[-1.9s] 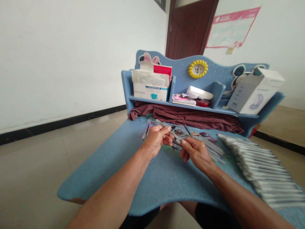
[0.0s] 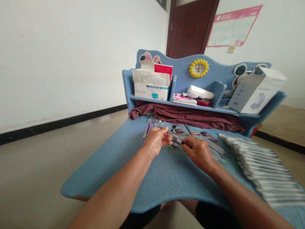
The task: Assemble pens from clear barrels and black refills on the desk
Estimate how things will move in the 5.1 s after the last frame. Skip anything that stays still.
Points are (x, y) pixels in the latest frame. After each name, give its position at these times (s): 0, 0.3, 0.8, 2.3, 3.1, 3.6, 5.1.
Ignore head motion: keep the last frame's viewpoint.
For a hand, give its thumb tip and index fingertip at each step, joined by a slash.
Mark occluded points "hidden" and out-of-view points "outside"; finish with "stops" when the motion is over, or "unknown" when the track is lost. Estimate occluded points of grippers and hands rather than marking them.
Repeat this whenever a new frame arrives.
clear pen barrel with grey grip: (169, 132) (164, 129) (160, 127) (163, 126) (165, 128) (165, 128) (169, 130)
left hand: (170, 128)/(169, 132) (166, 126)/(165, 129) (159, 121)/(159, 123) (163, 123)/(164, 126) (166, 125)/(167, 128) (167, 125)/(167, 128) (168, 126)/(168, 129)
right hand: (182, 145)/(182, 148) (182, 151)/(184, 153) (183, 147)/(185, 150) (178, 134)/(181, 132) (179, 135)/(181, 133) (179, 135)/(181, 133) (180, 137)/(181, 144)

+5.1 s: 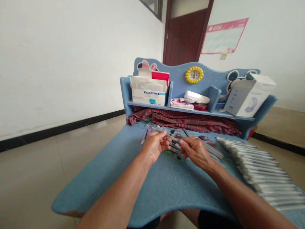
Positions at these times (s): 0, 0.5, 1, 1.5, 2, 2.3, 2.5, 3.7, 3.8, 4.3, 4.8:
clear pen barrel with grey grip: (168, 135) (168, 137) (171, 134) (173, 137) (177, 137) (179, 134) (179, 135) (173, 153) (173, 157) (174, 162) (171, 155)
small clear pen cap: hidden hidden hidden hidden hidden (157, 172) (157, 172) (156, 168) (155, 171) (159, 170) (164, 155)
left hand: (167, 132)/(167, 135) (168, 133)/(168, 136) (173, 133)/(173, 134) (177, 140)/(178, 136) (181, 141)/(183, 137) (184, 140)/(185, 136) (184, 139)/(185, 135) (144, 177)/(144, 177) (144, 175)/(143, 174) (152, 171)/(148, 166) (157, 154)/(152, 153)
right hand: (179, 143)/(180, 150) (178, 143)/(180, 149) (184, 139)/(186, 149) (187, 137)/(190, 147) (187, 136)/(191, 145) (191, 133)/(192, 144) (190, 133)/(191, 145) (187, 160)/(186, 160) (187, 163)/(186, 161) (188, 167)/(187, 163) (185, 163)/(185, 162)

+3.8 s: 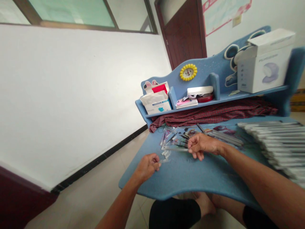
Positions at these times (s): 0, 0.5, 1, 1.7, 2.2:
clear pen barrel with grey grip: (177, 149) (178, 154) (174, 149) (172, 140) (176, 134)
small clear pen cap: (163, 161) (160, 158) (161, 149) hidden hidden
left hand: (160, 165)/(160, 164) (161, 161)/(160, 158) (161, 149)/(160, 149) (166, 135)/(163, 136) (174, 128)/(171, 131)
right hand: (189, 153)/(190, 152) (190, 156)/(191, 153) (186, 153)/(187, 153) (179, 144)/(184, 149) (181, 139)/(182, 141)

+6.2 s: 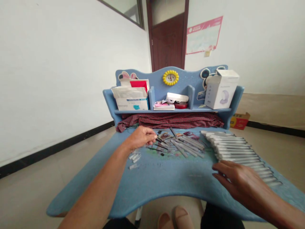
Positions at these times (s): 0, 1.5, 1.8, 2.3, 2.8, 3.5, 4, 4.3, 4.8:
clear pen barrel with grey grip: (155, 137) (143, 136) (141, 136) (142, 137) (144, 138) (144, 138) (147, 138) stops
thin pen refill: hidden (166, 149) (165, 141) (164, 141) (161, 141) hidden hidden hidden hidden
small black pen tip: hidden (161, 157) (161, 157) (161, 157) (161, 157) (163, 157) (160, 146) stops
left hand: (157, 139)/(157, 140) (146, 132)/(145, 136) (142, 133)/(142, 136) (141, 134)/(141, 137) (146, 135)/(145, 139) (143, 133)/(143, 135) (148, 135)/(148, 138) (150, 136)/(150, 139) (151, 137)/(150, 139)
right hand: (216, 173)/(214, 173) (173, 152)/(174, 153) (176, 151)/(177, 156) (175, 154)/(176, 159) (169, 150)/(170, 156) (164, 158)/(165, 158) (161, 147)/(162, 151) stops

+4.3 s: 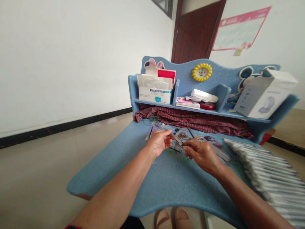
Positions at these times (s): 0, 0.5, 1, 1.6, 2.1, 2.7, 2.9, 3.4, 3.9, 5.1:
left hand: (172, 131)/(172, 134) (173, 132)/(173, 135) (175, 133)/(174, 136) (176, 132)/(174, 136) (176, 133)/(175, 136) (174, 133)/(173, 136) (172, 133)/(171, 136) (165, 128)/(164, 130) (166, 128)/(164, 130) (169, 128)/(169, 131)
right hand: (185, 148)/(184, 152) (185, 148)/(184, 152) (185, 149)/(184, 153) (184, 145)/(184, 152) (182, 147)/(182, 153) (180, 149)/(181, 153) (182, 151)/(182, 154) (182, 159)/(184, 160) (205, 141)/(203, 143) (180, 142)/(185, 141)

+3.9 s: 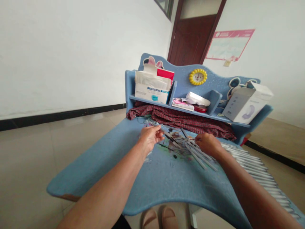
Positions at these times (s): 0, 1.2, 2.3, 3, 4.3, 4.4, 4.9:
clear pen barrel with grey grip: (162, 130) (164, 131) (167, 132) (170, 133) (172, 134) (173, 134) (177, 129)
left hand: (162, 127)/(160, 129) (165, 128)/(165, 130) (168, 130)/(168, 131) (170, 130)/(169, 131) (173, 131)/(172, 133) (174, 131)/(173, 132) (180, 129)/(180, 129)
right hand: (198, 141)/(195, 143) (177, 141)/(181, 140) (178, 141)/(180, 139) (182, 139)/(179, 150) (180, 142)/(182, 147) (182, 140)/(182, 148) (188, 140)/(186, 149)

